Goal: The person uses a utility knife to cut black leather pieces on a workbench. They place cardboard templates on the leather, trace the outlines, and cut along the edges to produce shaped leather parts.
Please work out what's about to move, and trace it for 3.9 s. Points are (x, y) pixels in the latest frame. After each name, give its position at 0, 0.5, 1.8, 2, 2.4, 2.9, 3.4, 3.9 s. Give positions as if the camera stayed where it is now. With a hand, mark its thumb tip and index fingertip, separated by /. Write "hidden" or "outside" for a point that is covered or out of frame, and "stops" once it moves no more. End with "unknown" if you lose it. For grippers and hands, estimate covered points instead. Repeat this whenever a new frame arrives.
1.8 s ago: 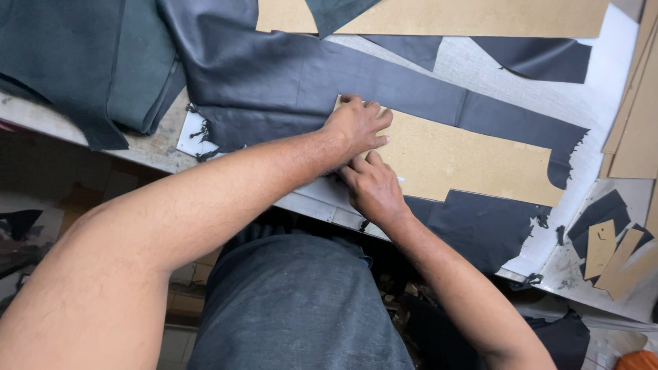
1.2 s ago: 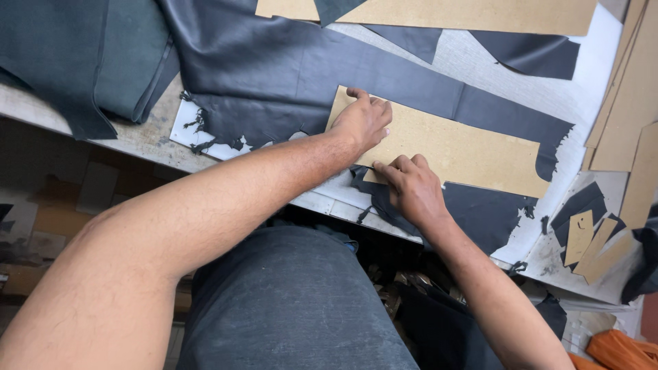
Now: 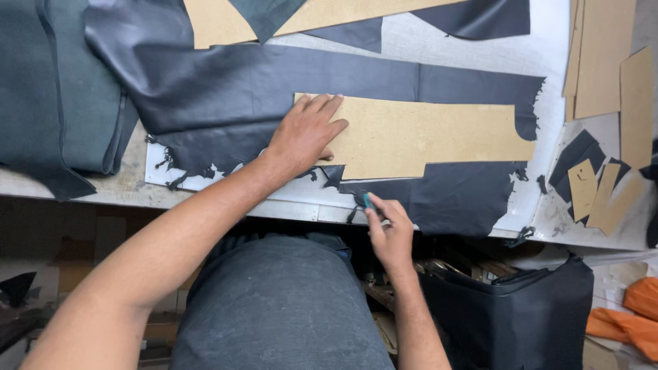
teal utility knife: (369, 202) (351, 165) (421, 189) (430, 192) (482, 183) (536, 168) (545, 156) (539, 157)
long notched cardboard template: (411, 135) (412, 122) (439, 154) (415, 78) outside outside stops
long black leather panel: hidden hidden hidden (432, 162) (432, 162) (426, 160) (443, 133) (418, 145)
left hand: (331, 152)/(347, 117) (339, 180)/(329, 172) (350, 92)/(335, 105) (233, 50)/(246, 50) outside (324, 135)/(315, 111) (328, 105)/(308, 75) (281, 145)/(261, 117)
right hand: (368, 207)/(370, 191) (369, 175)/(361, 163) (406, 186)/(419, 166) (407, 186)/(418, 169) (470, 174)/(478, 163) (517, 161)/(523, 158) (528, 150)/(536, 142) (528, 155)/(537, 148)

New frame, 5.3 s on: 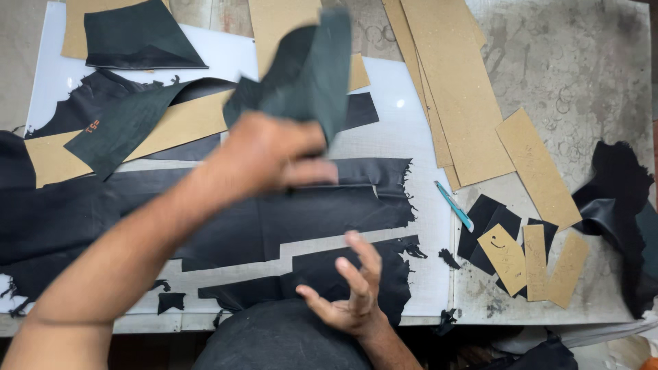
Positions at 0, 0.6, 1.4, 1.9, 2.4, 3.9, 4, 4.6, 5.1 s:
long black leather panel: (272, 221) (272, 221) (261, 256) (256, 229) (226, 214) hidden hidden hidden hidden
long green-backed leather panel: (298, 82) (299, 290) (263, 222) (231, 217) (222, 202) hidden hidden hidden hidden
ragged black leather offcut: (344, 275) (344, 275) (344, 275) (344, 275) (344, 275) (284, 195) (293, 208) (296, 209) (306, 234)
left hand: (317, 176)/(297, 153) (174, 286)/(184, 270) (132, 211)/(108, 212) (141, 218)/(154, 206) (156, 205)/(130, 195) (189, 214)/(180, 191) (196, 233)/(181, 202) (198, 248)/(196, 238) (224, 281)/(222, 267)
right hand: (300, 286)/(327, 262) (396, 261)/(385, 254) (384, 210)/(395, 208) (407, 249)/(412, 241) (363, 224)/(368, 219) (346, 256)/(354, 242) (356, 250)/(365, 244) (371, 241)/(377, 242) (388, 248)/(398, 247)

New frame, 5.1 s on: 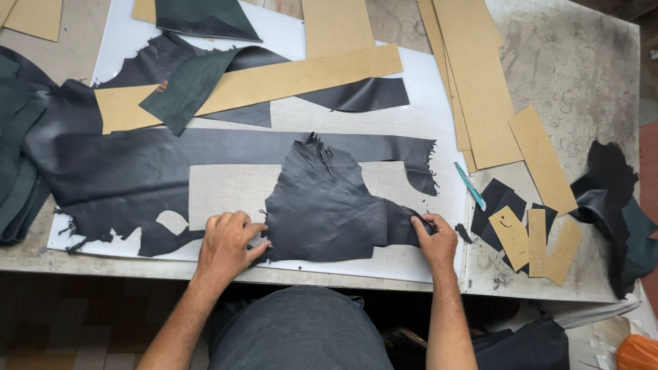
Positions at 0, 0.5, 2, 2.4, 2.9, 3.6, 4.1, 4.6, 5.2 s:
teal utility knife: (470, 186) (470, 186) (470, 186) (471, 186) (485, 199) (386, 225) (380, 219) (361, 253) (446, 292)
ragged black leather offcut: (329, 209) (345, 211) (356, 209) (339, 202) stops
five-sided cardboard template: outside outside outside outside outside outside outside (221, 224) (432, 243)
left hand: (266, 239)/(264, 226) (353, 238)/(343, 198) (355, 192)/(347, 157) (349, 283)/(339, 233) (289, 251)/(288, 232) (134, 36)/(120, 17) outside (268, 189)/(282, 142) (288, 136)/(278, 126)
right hand: (413, 218)/(422, 218) (430, 221)/(438, 226) (431, 221)/(437, 221) (476, 202)/(482, 193) (471, 213)/(479, 202) (386, 230)/(385, 211) (382, 225)/(378, 207) (344, 258)/(341, 236) (432, 275)/(436, 269)

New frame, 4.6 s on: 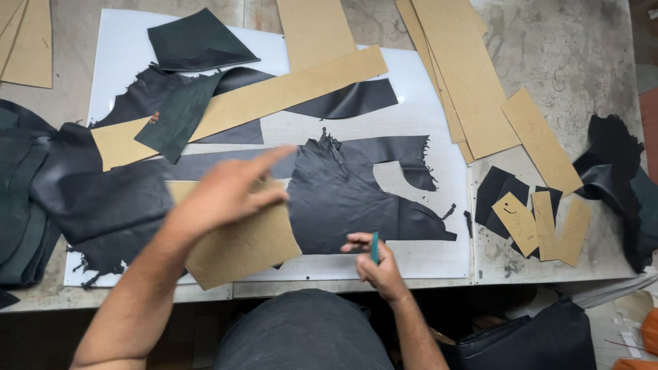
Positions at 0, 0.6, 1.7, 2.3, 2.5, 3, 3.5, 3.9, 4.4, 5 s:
teal utility knife: (375, 248) (466, 277) (376, 245) (377, 243) (378, 245) (376, 244) (370, 235) (332, 197) (277, 143) (320, 149)
large black leather hide: (113, 206) (130, 203) (118, 218) stops
five-sided cardboard template: (236, 234) (445, 230) (335, 202) (324, 201) (324, 203) (320, 202) (319, 217) stops
left hand: (277, 195)/(285, 147) (289, 142)/(278, 134) (284, 253)/(275, 245) (286, 251)/(287, 243) (285, 251)/(285, 246) (283, 250)/(283, 246) (297, 260)/(297, 249) (336, 257)/(325, 242) (341, 267)/(330, 249) (337, 261)/(328, 243)
right hand: (359, 255)/(353, 233) (449, 261)/(452, 255) (355, 246)/(370, 229) (361, 244)/(365, 230) (361, 245)/(364, 232) (358, 245)/(361, 233) (370, 237)/(370, 220) (289, 235)/(273, 233) (298, 185)/(275, 195) (320, 182)/(295, 187)

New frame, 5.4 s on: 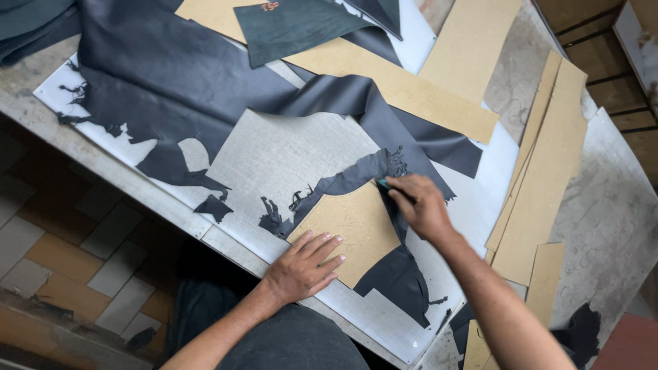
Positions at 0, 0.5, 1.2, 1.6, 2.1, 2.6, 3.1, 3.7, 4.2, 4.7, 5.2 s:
teal utility knife: (389, 185) (408, 242) (388, 269) (344, 305) (359, 343) (400, 302) (384, 300) (364, 297) (333, 292) (367, 271) (383, 285)
ragged black leather offcut: (370, 236) (370, 236) (370, 236) (370, 236) (370, 236) (370, 236) (370, 236) (370, 236) (370, 236) (370, 236) (386, 278)
five-sided cardboard template: (347, 231) (347, 231) (347, 231) (347, 231) (347, 231) (349, 238) outside outside stops
five-sided green-backed leather piece: hidden hidden outside outside outside outside outside outside (288, 287) (339, 236) (250, 125)
five-sided black leather piece: hidden hidden hidden hidden hidden hidden (344, 241) (344, 241) (344, 241) (338, 235) (279, 130)
frayed black leather trimming: hidden hidden (393, 178) (393, 178) (400, 162) hidden hidden hidden hidden hidden hidden
left hand: (335, 277)/(341, 258) (342, 278)/(347, 258) (351, 246)/(384, 239) (349, 249)/(382, 244) (388, 149)/(375, 140) (315, 256)/(351, 196) outside outside (288, 233)/(318, 254) (320, 212)/(325, 175) (238, 108)/(238, 72)
right hand: (392, 189)/(387, 177) (408, 248)/(406, 238) (393, 256)/(403, 248) (343, 303)/(353, 292) (354, 331)/(364, 321) (392, 291)/(398, 282) unknown

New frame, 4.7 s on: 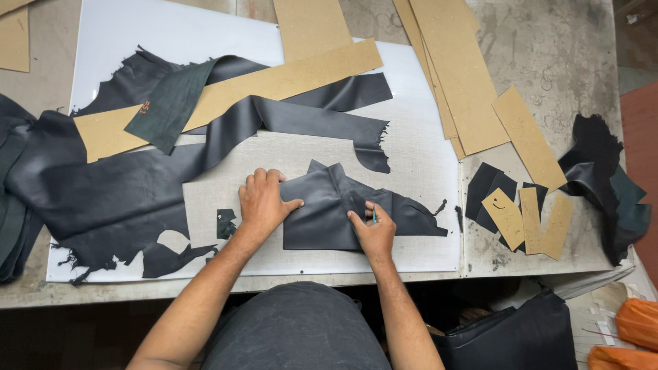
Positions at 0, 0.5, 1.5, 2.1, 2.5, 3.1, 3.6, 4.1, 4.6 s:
teal utility knife: (374, 217) (399, 218) (450, 235) (399, 212) (461, 224) (530, 243) (375, 199) (383, 204) (391, 195)
ragged black leather offcut: (406, 215) (391, 210) (406, 219) (354, 212) (358, 209) (358, 209) (335, 200) (341, 201) (344, 202)
five-sided green-backed leather piece: (321, 209) (170, 185) hidden hidden hidden hidden hidden hidden hidden
five-sided black leather piece: (329, 211) (210, 176) hidden hidden hidden hidden hidden hidden hidden
small rectangular cardboard template: (531, 219) (531, 219) (531, 219) (531, 219) (531, 219) (520, 199) (337, 228) (324, 217) (334, 213)
left hand: (302, 206)/(283, 179) (176, 186)/(154, 165) (386, 215)/(377, 203) (325, 224)/(326, 203) (353, 243)/(339, 200) (329, 256)/(324, 228) (342, 243)/(355, 229) (335, 233)/(350, 217) (345, 235)/(362, 218)
right hand: (350, 213)/(362, 203) (378, 209)/(381, 202) (432, 232)/(443, 228) (382, 215)/(390, 208) (454, 216)/(453, 212) (504, 233)/(516, 224) (368, 210)/(374, 195) (366, 214)/(378, 214) (376, 196)/(383, 198)

